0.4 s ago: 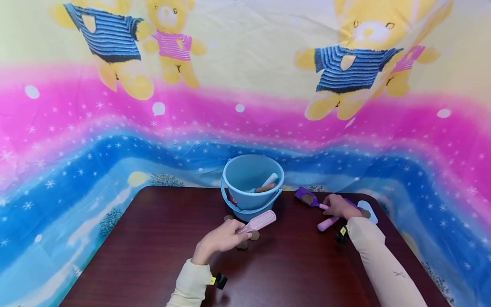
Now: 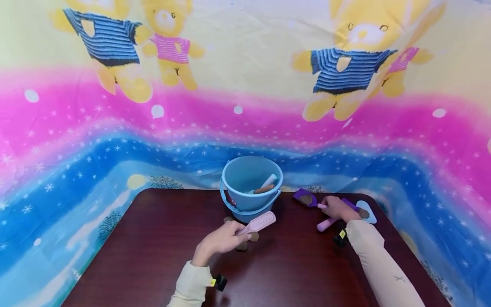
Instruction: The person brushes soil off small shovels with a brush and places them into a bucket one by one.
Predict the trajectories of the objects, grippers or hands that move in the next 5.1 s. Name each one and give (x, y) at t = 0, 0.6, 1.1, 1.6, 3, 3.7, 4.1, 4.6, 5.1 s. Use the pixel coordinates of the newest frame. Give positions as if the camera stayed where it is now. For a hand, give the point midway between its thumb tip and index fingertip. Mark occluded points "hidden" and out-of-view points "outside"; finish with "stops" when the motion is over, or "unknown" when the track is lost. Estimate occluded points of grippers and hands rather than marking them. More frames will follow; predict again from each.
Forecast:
pink brush: (257, 224) (257, 223) (259, 224) (263, 229) (258, 228) (249, 226) (241, 225) (243, 221) (261, 230)
purple toy shovel with pink handle: (311, 202) (305, 207) (292, 226) (276, 235) (278, 229) (277, 227) (278, 227) (276, 228) (276, 233)
left hand: (251, 241) (250, 241) (251, 242) (253, 247) (249, 245) (238, 243) (231, 241) (233, 239) (249, 247)
right hand: (325, 209) (321, 213) (307, 231) (288, 238) (291, 233) (293, 233) (294, 233) (293, 234) (289, 235)

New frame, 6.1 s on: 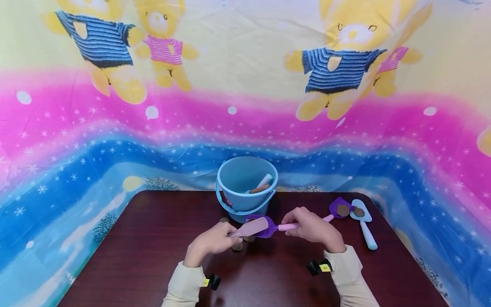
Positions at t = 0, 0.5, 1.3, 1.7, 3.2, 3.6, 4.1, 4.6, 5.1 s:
pink brush: (250, 229) (246, 226) (235, 222) (234, 220) (237, 211) (247, 214) (262, 221) (254, 219) (247, 218)
left hand: (241, 245) (235, 243) (225, 239) (226, 237) (228, 232) (241, 234) (251, 240) (246, 239) (239, 237)

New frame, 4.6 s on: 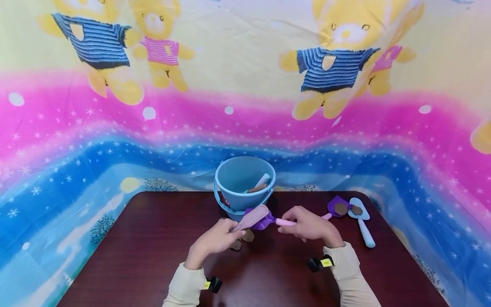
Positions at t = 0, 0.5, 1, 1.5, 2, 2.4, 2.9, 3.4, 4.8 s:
pink brush: (252, 218) (244, 217) (238, 215) (264, 223) (253, 222) (249, 221) (235, 220) (237, 214) (256, 213)
purple toy shovel with pink handle: (268, 220) (270, 220) (271, 221) (278, 225) (271, 223) (273, 221) (274, 220) (271, 221) (278, 214)
left hand: (244, 238) (237, 236) (231, 234) (251, 243) (246, 242) (241, 240) (226, 237) (231, 233) (252, 234)
right hand: (284, 234) (287, 234) (289, 236) (286, 237) (289, 237) (291, 235) (293, 234) (289, 235) (296, 230)

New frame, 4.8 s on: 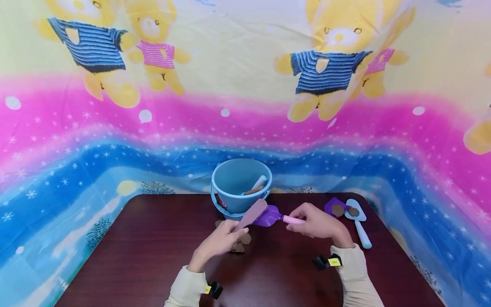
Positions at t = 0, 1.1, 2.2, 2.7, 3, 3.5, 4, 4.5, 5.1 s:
pink brush: (252, 215) (261, 218) (252, 217) (242, 216) (242, 221) (243, 221) (246, 224) stops
purple toy shovel with pink handle: (274, 216) (271, 223) (275, 218) (280, 217) (287, 205) (270, 178) (245, 167) (237, 181) (239, 188)
left hand: (248, 236) (254, 240) (246, 238) (236, 237) (234, 240) (235, 241) (239, 243) stops
right hand: (291, 231) (287, 236) (294, 232) (302, 231) (307, 222) (282, 191) (255, 174) (245, 181) (245, 185)

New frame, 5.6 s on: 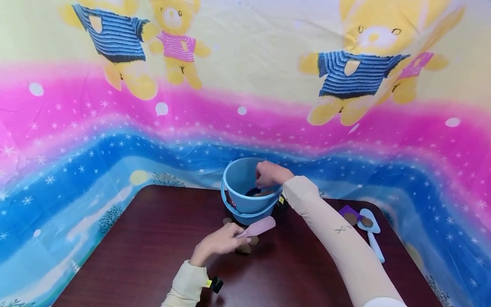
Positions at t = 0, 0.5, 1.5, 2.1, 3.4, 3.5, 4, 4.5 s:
pink brush: (257, 228) (256, 226) (256, 227) (255, 226) (261, 227) (263, 228) (270, 230) (270, 233)
purple square toy shovel with pink handle: (348, 212) (348, 212) (344, 218) (334, 214) (283, 236) (279, 236) (276, 236) (275, 241)
left hand: (250, 246) (248, 244) (247, 245) (247, 244) (254, 246) (254, 247) (261, 249) (258, 252)
right hand: (258, 184) (276, 162) (331, 236) (342, 232) (299, 246) (295, 246) (285, 243) (287, 246)

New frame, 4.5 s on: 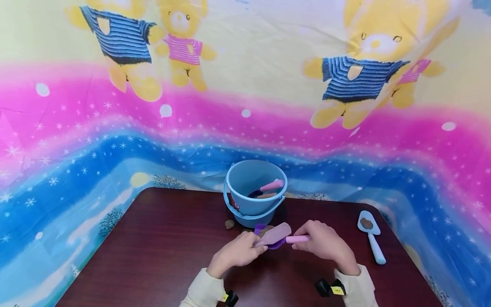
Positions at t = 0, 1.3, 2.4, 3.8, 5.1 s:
pink brush: (274, 235) (252, 228) (275, 228) (249, 216) (271, 225)
purple square toy shovel with pink handle: (282, 241) (287, 239) (283, 234) (289, 224) (284, 228)
left hand: (263, 253) (242, 244) (266, 249) (245, 234) (265, 246)
right hand: (291, 247) (303, 247) (295, 240) (307, 234) (299, 235)

